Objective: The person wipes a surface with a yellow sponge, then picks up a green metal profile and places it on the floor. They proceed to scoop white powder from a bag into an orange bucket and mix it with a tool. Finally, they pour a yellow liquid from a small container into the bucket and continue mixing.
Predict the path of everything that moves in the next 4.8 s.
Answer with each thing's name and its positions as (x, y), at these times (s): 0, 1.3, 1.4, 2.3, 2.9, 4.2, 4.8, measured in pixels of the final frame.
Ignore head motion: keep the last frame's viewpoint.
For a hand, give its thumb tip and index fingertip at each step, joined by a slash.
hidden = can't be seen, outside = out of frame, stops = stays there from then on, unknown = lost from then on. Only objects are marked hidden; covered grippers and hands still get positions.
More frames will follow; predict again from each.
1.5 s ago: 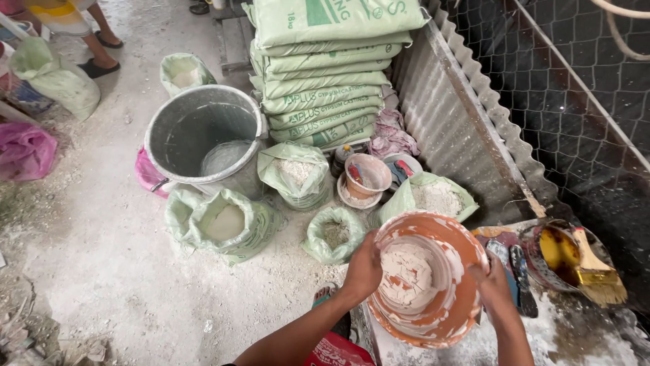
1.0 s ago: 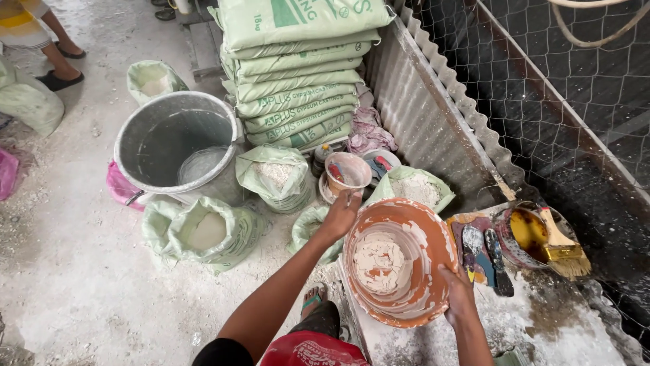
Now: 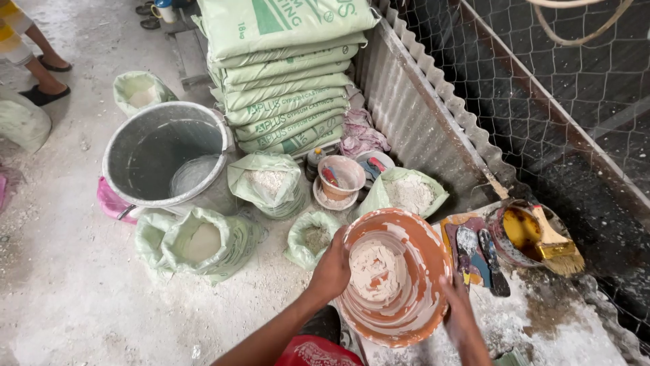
orange plastic bucket: (392, 277) (398, 273) (393, 272) (386, 265) (391, 256) (371, 255) (374, 255)
putty knife with purple and yellow handle: (464, 254) (464, 254) (464, 254) (464, 254) (464, 234) (370, 245) (376, 264)
left hand: (348, 246)/(343, 226) (368, 236)/(374, 213) (357, 231)/(359, 215) (355, 220)/(348, 208) (408, 244)/(409, 222) (382, 239)/(384, 233) (388, 264)/(401, 254)
right hand: (439, 278)/(452, 270) (438, 256)/(440, 237) (441, 257)/(445, 241) (478, 271)/(482, 269) (460, 270)/(458, 266) (427, 232)/(424, 230) (435, 235)/(427, 233)

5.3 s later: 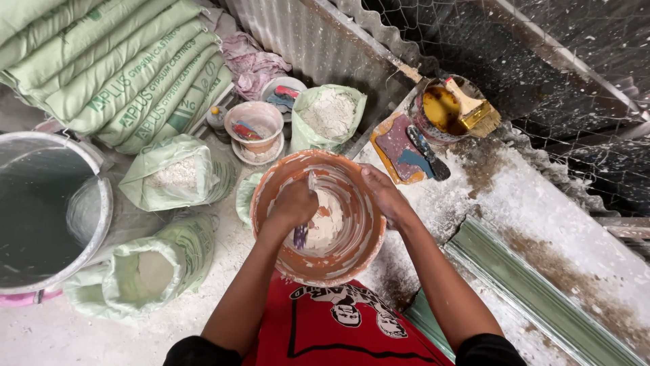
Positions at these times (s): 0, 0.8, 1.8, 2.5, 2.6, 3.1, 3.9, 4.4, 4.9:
putty knife with purple and yellow handle: (306, 209) (296, 199) (299, 209) (307, 190) (321, 218) (335, 219) (312, 220) (322, 224) (313, 205)
left hand: (315, 196)/(314, 195) (313, 184)/(318, 169) (306, 189)/(308, 168) (307, 190)/(299, 168) (328, 188)/(330, 192) (344, 216)/(354, 208) (343, 218)/(356, 209) (330, 206)/(330, 186) (326, 190)/(326, 192)
right hand: (365, 169)/(356, 167) (356, 161)/(344, 163) (352, 169)/(344, 170) (360, 170)/(352, 168) (359, 169)/(351, 166) (364, 164)/(356, 164) (357, 161)/(351, 169) (387, 188)/(381, 179) (368, 187)/(373, 176)

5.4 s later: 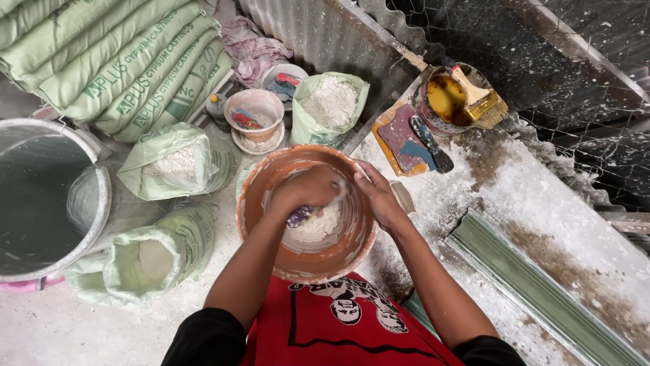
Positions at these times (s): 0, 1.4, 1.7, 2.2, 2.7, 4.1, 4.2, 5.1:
orange plastic bucket: (308, 212) (325, 207) (324, 209) (321, 207) (334, 206) (339, 193) (348, 180) (336, 174)
putty knife with purple and yellow handle: (315, 203) (326, 221) (321, 232) (317, 227) (356, 222) (340, 215) (337, 218) (348, 236)
left hand: (337, 194)/(343, 199) (351, 193)/(345, 199) (354, 201)/(358, 200) (346, 187)/(342, 195) (360, 215)/(381, 204) (356, 202)/(352, 199) (351, 198)/(349, 201) (358, 219)/(356, 225)
right hand: (356, 173)/(358, 160) (359, 159)/(348, 151) (354, 161)/(344, 153) (354, 162)/(345, 157) (373, 160)/(363, 151) (388, 154)/(378, 146) (394, 148)/(384, 135) (353, 133)/(349, 124)

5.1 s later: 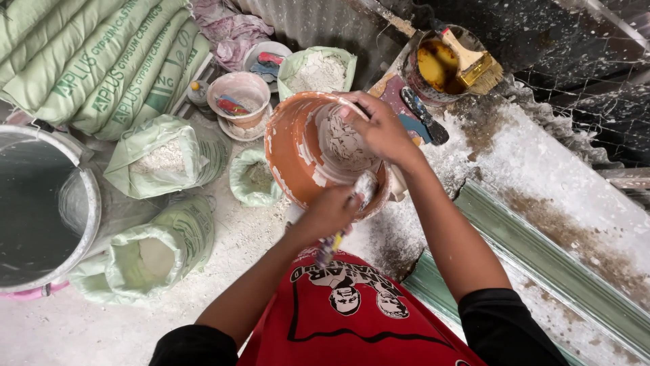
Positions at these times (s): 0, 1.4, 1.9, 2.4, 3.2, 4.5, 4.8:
orange plastic bucket: (326, 156) (314, 167) (307, 172) (304, 176) (341, 191) (347, 227) (343, 234)
putty knife with purple and yellow handle: (345, 218) (329, 215) (312, 213) (315, 208) (306, 216) (342, 251) (376, 218)
left hand: (354, 200)/(353, 206) (331, 222)/(336, 215) (305, 216)/(315, 204) (318, 206)/(317, 209) (308, 221)/(304, 223) (351, 219)/(346, 220) (370, 194)/(370, 186)
right hand: (340, 111)/(336, 101) (279, 160)/(276, 142) (273, 158)/(267, 141) (274, 162)/(269, 147) (354, 187)/(337, 173) (374, 191)/(356, 178) (364, 200)/(345, 189)

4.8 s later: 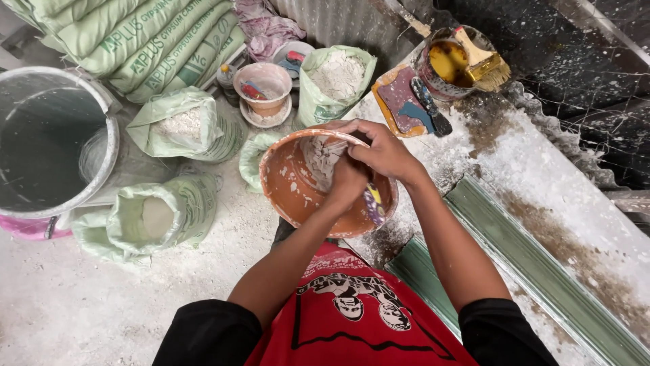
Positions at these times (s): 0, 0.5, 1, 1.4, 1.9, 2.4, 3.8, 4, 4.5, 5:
orange plastic bucket: (328, 182) (328, 183) (320, 180) (317, 174) (322, 175) (311, 181) (297, 182) (295, 179) (307, 146) (361, 190)
putty knife with purple and yellow handle: (368, 193) (349, 219) (335, 211) (344, 199) (325, 213) (339, 199) hidden (309, 237) (314, 196) (333, 201)
left hand: (365, 168)/(366, 162) (355, 185)/(355, 183) (341, 182)/(339, 181) (353, 181)/(351, 182) (354, 175)/(351, 169) (348, 171)/(349, 162) (302, 194)/(300, 192) (323, 208)/(320, 210) (329, 166)/(325, 161) (354, 208)/(352, 213)
right hand: (353, 151)/(337, 138) (329, 146)/(318, 130) (316, 138)/(302, 125) (316, 134)/(304, 124) (309, 134)/(298, 124) (298, 138)/(289, 128) (282, 144)/(281, 128) (273, 136)/(274, 120) (351, 124)/(343, 91) (361, 136)/(378, 86)

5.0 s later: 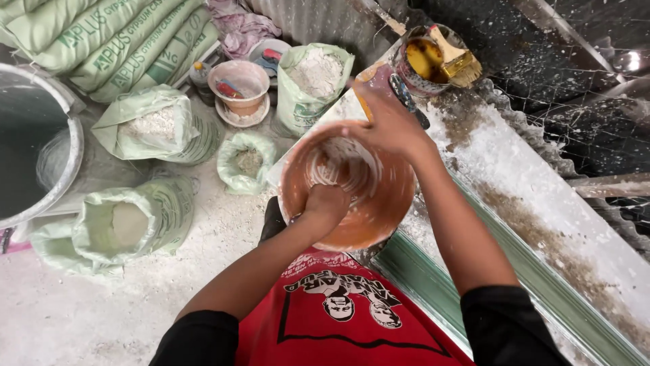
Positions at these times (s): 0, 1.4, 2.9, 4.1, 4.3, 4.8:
orange plastic bucket: (346, 185) (314, 165) (301, 157) (305, 158) (303, 161) (301, 164)
putty knife with purple and yellow handle: (317, 198) (335, 200) (334, 182) (305, 174) (305, 177) (305, 185)
left hand: (339, 205)/(337, 209) (352, 164)/(352, 155) (328, 154)/(324, 153) (331, 145)/(328, 138) (332, 148)/(330, 133) (323, 162)/(324, 155)
right hand: (344, 131)/(359, 81) (314, 132)/(297, 124) (294, 109)/(287, 99) (286, 108)/(277, 104) (273, 112)/(264, 106) (274, 115)/(269, 109)

